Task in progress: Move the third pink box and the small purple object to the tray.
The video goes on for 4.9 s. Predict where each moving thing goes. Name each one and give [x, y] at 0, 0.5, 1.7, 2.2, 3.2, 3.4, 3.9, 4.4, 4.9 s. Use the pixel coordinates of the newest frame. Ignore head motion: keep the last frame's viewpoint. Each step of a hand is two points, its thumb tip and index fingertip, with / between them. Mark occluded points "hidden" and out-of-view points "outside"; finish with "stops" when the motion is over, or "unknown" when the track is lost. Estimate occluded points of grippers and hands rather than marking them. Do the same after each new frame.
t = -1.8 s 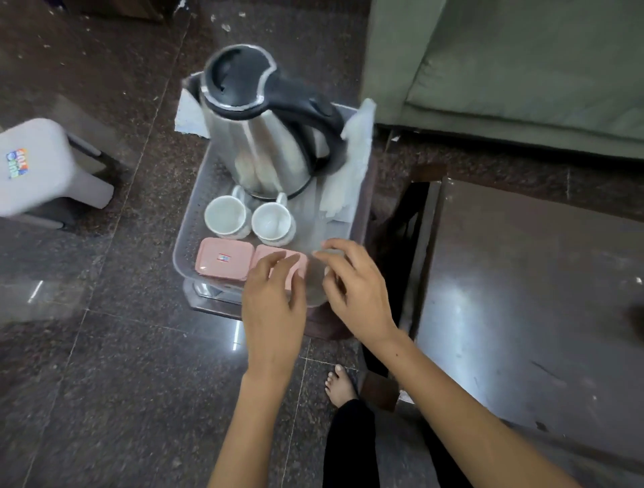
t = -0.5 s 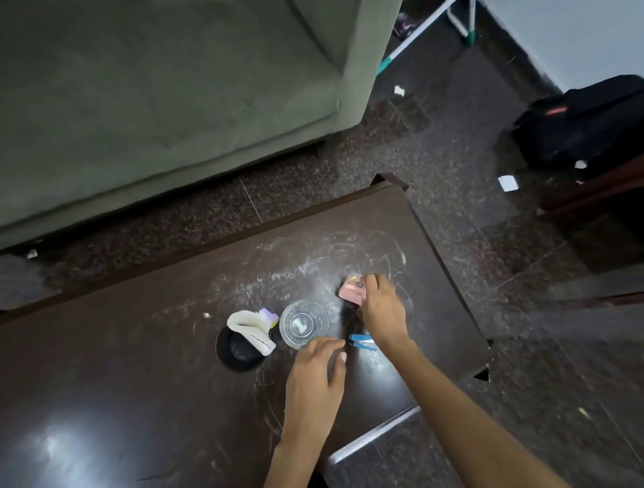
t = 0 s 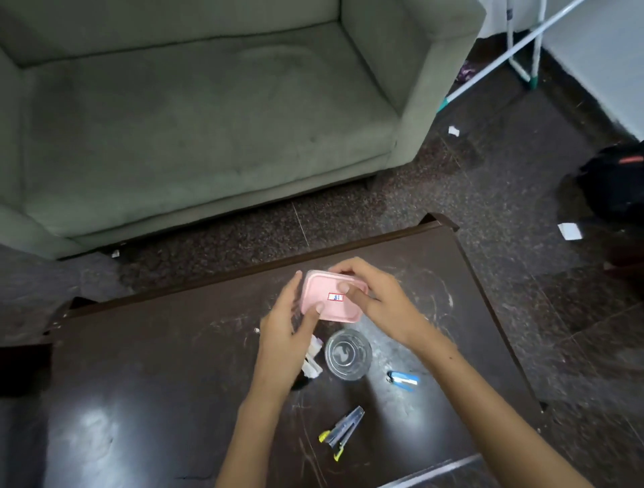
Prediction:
pink lidded box: [332, 297] [234, 306] [21, 418] outside outside outside outside outside outside
small purple object: hidden hidden [113, 365] outside outside outside outside outside outside
left hand: [315, 305]/[304, 272] [226, 317]/[212, 303] [33, 422]/[40, 408] outside outside outside outside outside outside
right hand: [333, 284]/[326, 274] [310, 327]/[326, 313] [108, 362]/[125, 367] outside outside outside outside outside outside

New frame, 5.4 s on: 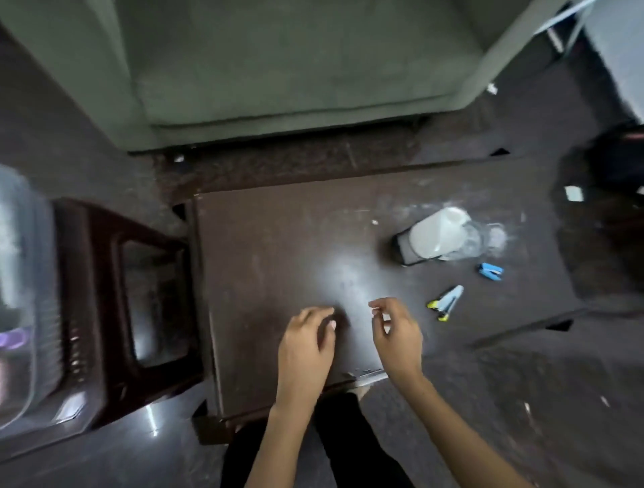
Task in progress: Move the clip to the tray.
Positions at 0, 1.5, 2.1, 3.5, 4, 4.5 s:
small blue stapler: [491, 272] [490, 268] [407, 290] outside stops
yellow-tipped metal stapler (clip): [446, 302] [457, 280] [370, 303] outside outside [2, 342]
left hand: [335, 324]/[338, 311] [461, 284]/[460, 289] [376, 300]/[373, 301] outside outside outside
right hand: [384, 314]/[378, 306] [495, 281]/[487, 265] [399, 293]/[399, 277] outside outside outside

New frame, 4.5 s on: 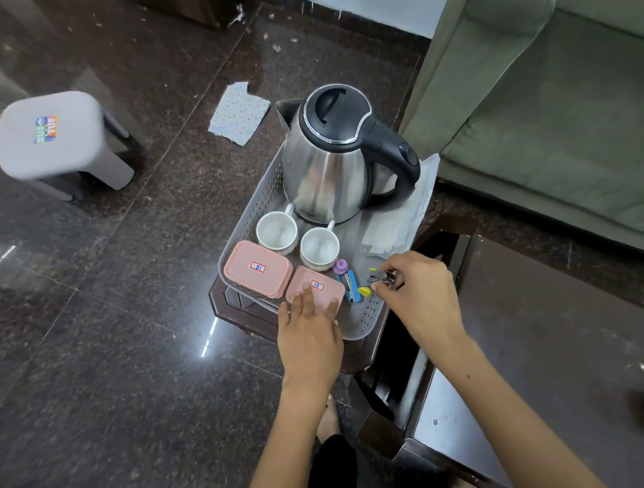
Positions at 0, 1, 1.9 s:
yellow-tipped metal stapler (clip): [378, 282] [366, 273] [366, 273]
left hand: [332, 318]/[335, 291] [328, 332]/[332, 314] [327, 318]/[328, 302]
right hand: [379, 283]/[379, 270] [357, 317]/[345, 310] [362, 316]/[345, 306]

